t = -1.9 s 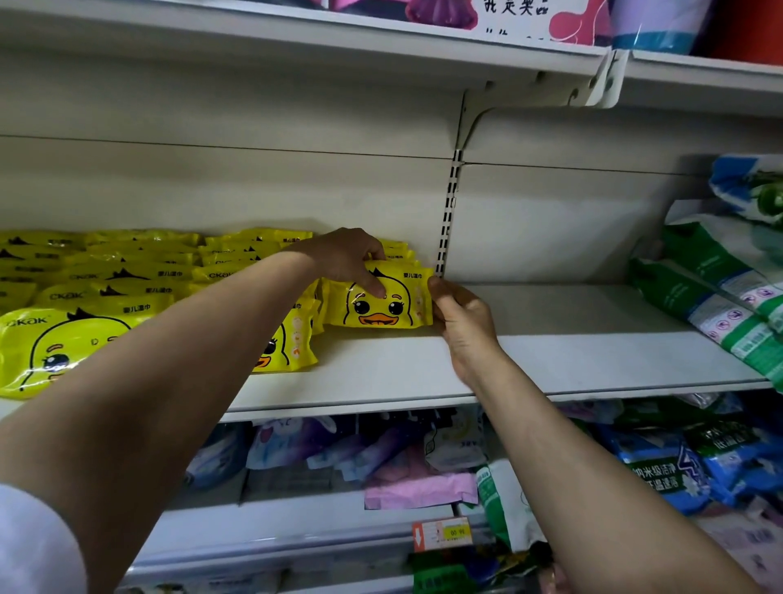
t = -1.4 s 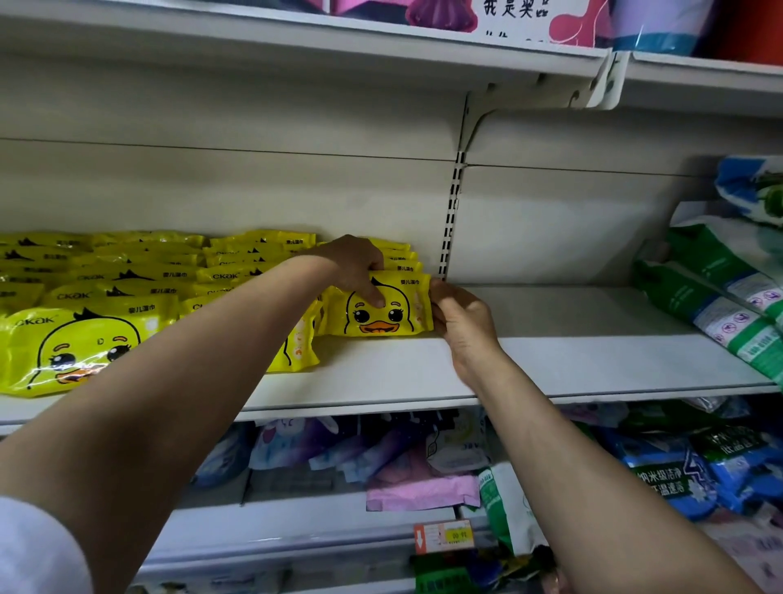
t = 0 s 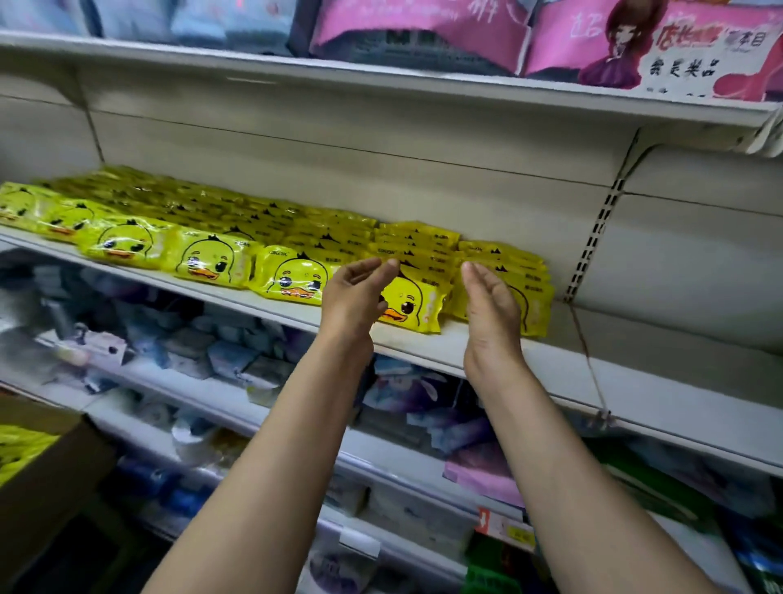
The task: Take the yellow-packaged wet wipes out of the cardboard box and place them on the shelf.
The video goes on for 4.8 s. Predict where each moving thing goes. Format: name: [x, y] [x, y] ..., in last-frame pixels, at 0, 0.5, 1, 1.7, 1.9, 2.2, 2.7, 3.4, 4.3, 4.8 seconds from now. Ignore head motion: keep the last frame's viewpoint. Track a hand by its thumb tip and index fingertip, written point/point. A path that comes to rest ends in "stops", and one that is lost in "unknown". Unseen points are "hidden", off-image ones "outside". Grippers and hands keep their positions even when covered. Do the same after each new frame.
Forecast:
yellow duck wet wipes pack: hidden [8, 451] [8, 451] [8, 451] [8, 451] [8, 451] [8, 451] outside outside outside
left hand: [397, 263]/[385, 264] [115, 280]/[108, 281] outside outside outside outside outside outside outside outside
right hand: [460, 271]/[465, 269] [187, 273]/[207, 271] outside outside outside outside outside/[10, 432] outside/[11, 447] outside outside

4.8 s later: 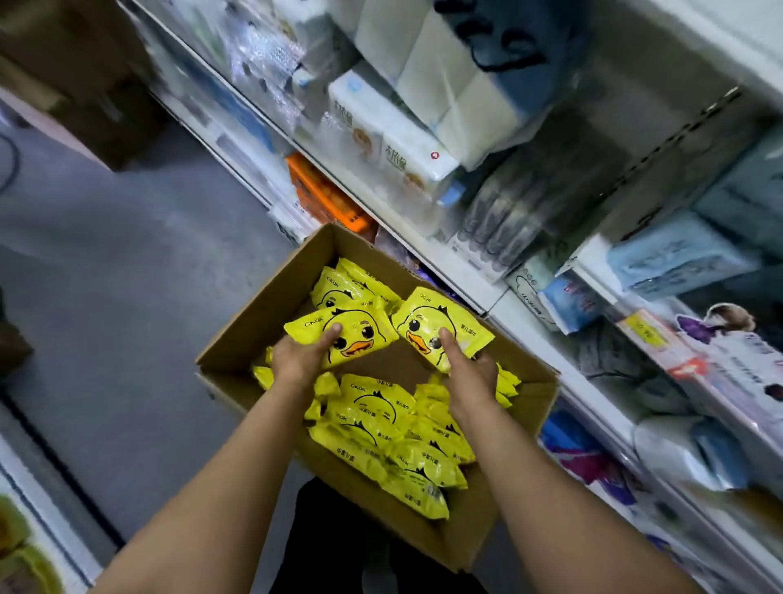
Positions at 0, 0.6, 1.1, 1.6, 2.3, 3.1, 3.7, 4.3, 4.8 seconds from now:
yellow duck wet wipes pack: [343, 333] [436, 378] outside outside hidden hidden hidden hidden hidden
yellow duck wet wipes pack: [438, 328] [542, 356] [754, 556] outside hidden hidden hidden hidden hidden
left hand: [344, 325]/[329, 335] [448, 379]/[396, 365] outside/[615, 539] outside unknown
right hand: [441, 327]/[457, 342] [550, 385]/[563, 388] outside outside unknown

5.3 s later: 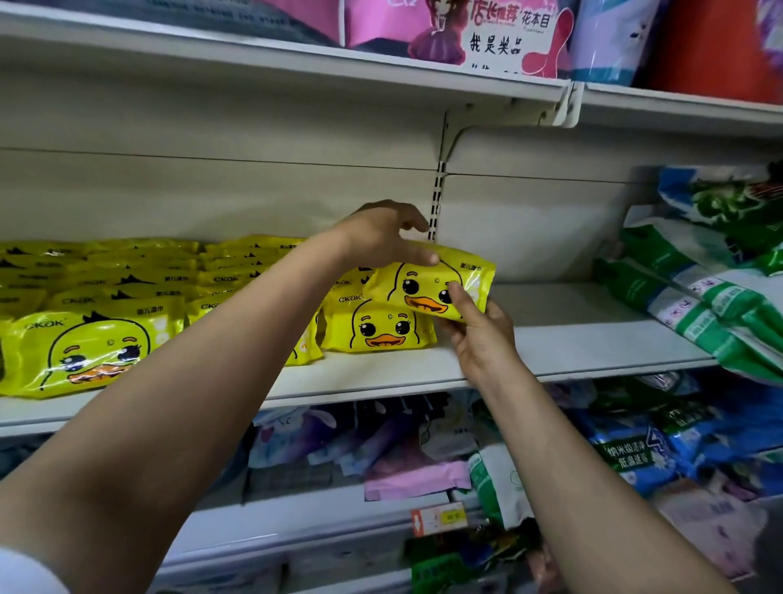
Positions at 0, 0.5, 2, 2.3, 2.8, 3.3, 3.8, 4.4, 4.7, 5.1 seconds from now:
yellow duck wet wipes pack: [433, 282] [405, 318] [384, 344] [384, 344] hidden hidden hidden hidden hidden hidden
left hand: [438, 257]/[427, 225] [405, 310]/[412, 281] [135, 378]/[135, 361] outside unknown
right hand: [449, 289]/[449, 285] [423, 309]/[421, 313] [216, 364]/[239, 358] [25, 518]/[86, 485] unknown

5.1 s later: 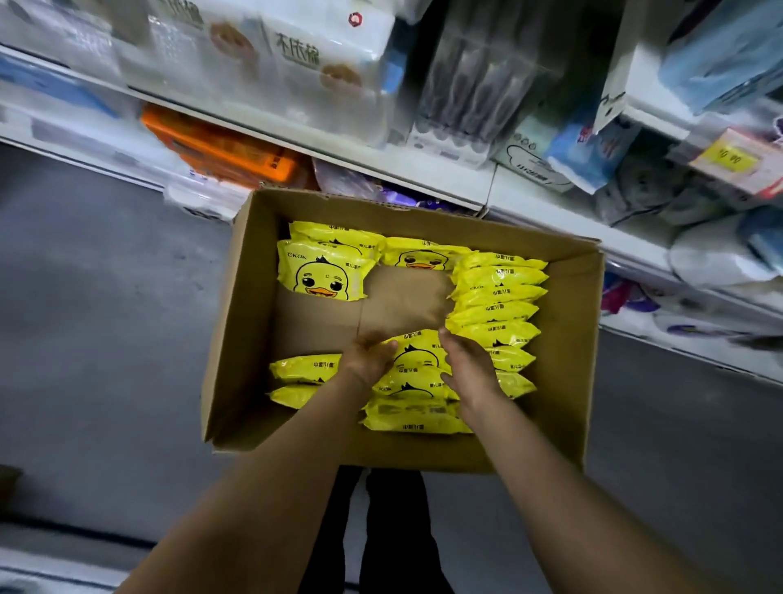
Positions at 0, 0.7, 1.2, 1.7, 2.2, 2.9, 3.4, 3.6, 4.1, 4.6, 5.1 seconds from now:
yellow duck wet wipes pack: [414, 353] [414, 345] [405, 352] [408, 340] [420, 315] [417, 318] [426, 321] [444, 320] [544, 318] [750, 427] outside
yellow duck wet wipes pack: [307, 367] [307, 367] [307, 367] [307, 367] [321, 346] [335, 350] [336, 348] [332, 335] [392, 313] [744, 399] hidden
left hand: [403, 346]/[395, 340] [380, 330]/[383, 341] [393, 366]/[387, 356] [307, 355]/[309, 358] [313, 317]/[315, 322] [328, 343]/[281, 337] [340, 346]/[319, 351] [339, 334]/[288, 341] [370, 328]/[332, 304] [759, 497]/[671, 413] unknown
right hand: [441, 329]/[440, 338] [462, 336]/[485, 318] [437, 357]/[465, 357] [423, 358]/[446, 341] [429, 323]/[458, 321] [417, 321]/[449, 322] [432, 333]/[461, 332] [460, 339]/[485, 338] [584, 373]/[596, 360] outside outside

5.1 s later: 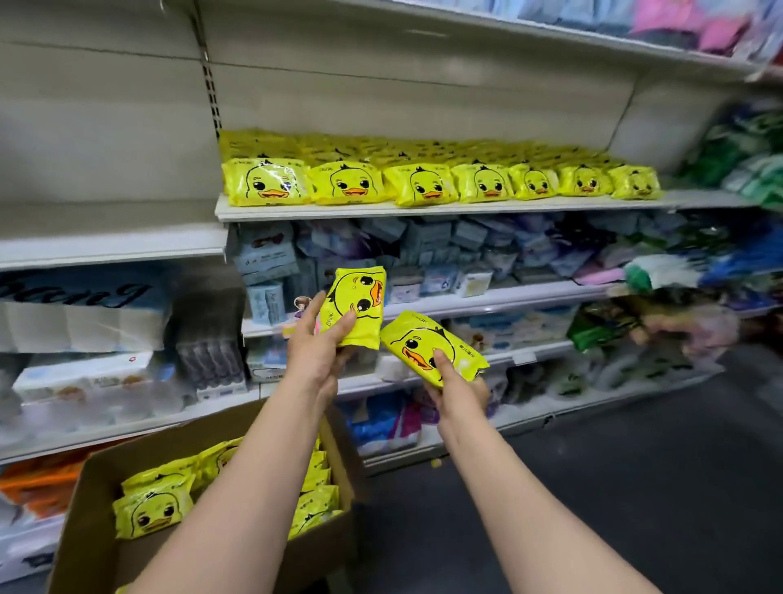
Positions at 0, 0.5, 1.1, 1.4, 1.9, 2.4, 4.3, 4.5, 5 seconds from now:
yellow duck wet wipes pack: [431, 348] [592, 341] [709, 306] [751, 247] [758, 205] [738, 162] [699, 153] [698, 153] [683, 157]
yellow duck wet wipes pack: [354, 306] [609, 297] [718, 257] [736, 208] [761, 180] outside [701, 143] stops
left hand: [356, 318]/[329, 294] [551, 299]/[528, 293] [657, 282]/[649, 271] [693, 216]/[689, 226] [716, 190]/[704, 199] [706, 165]/[695, 164] [628, 167]/[618, 153] [634, 155]/[623, 143] [669, 161]/[660, 154]
right hand: [432, 354]/[441, 354] [584, 341]/[588, 347] [703, 312]/[710, 317] [747, 251]/[758, 256] [759, 210]/[760, 216] [713, 170]/[720, 165] [691, 161]/[698, 159] [691, 162]/[696, 160] [679, 165]/[678, 163]

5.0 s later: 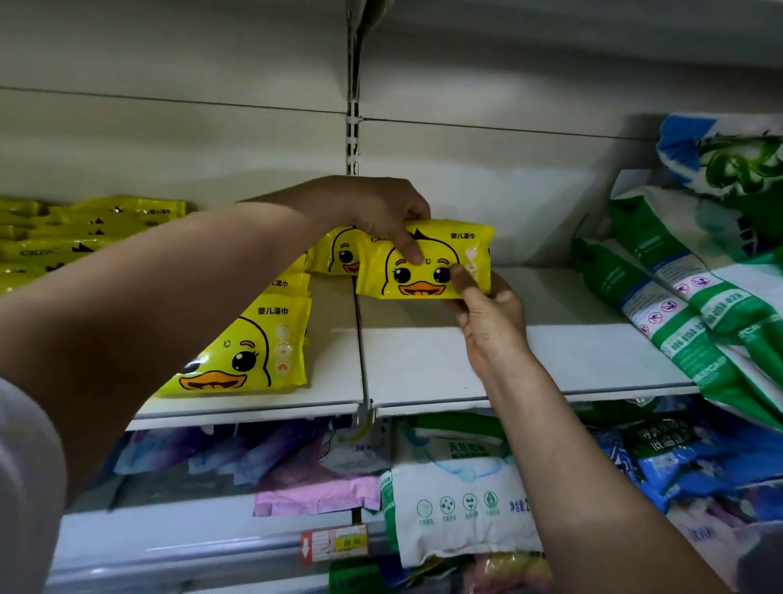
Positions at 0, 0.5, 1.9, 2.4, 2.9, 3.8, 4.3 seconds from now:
yellow duck wet wipes pack: [423, 260] [362, 264] [372, 260] [372, 260] hidden hidden hidden
left hand: [421, 261]/[420, 239] [362, 259]/[356, 233] [382, 202]/[348, 176] [190, 296]/[175, 282] unknown
right hand: [451, 271]/[454, 265] [448, 269]/[455, 263] [451, 272]/[457, 267] [333, 274]/[340, 256] outside unknown

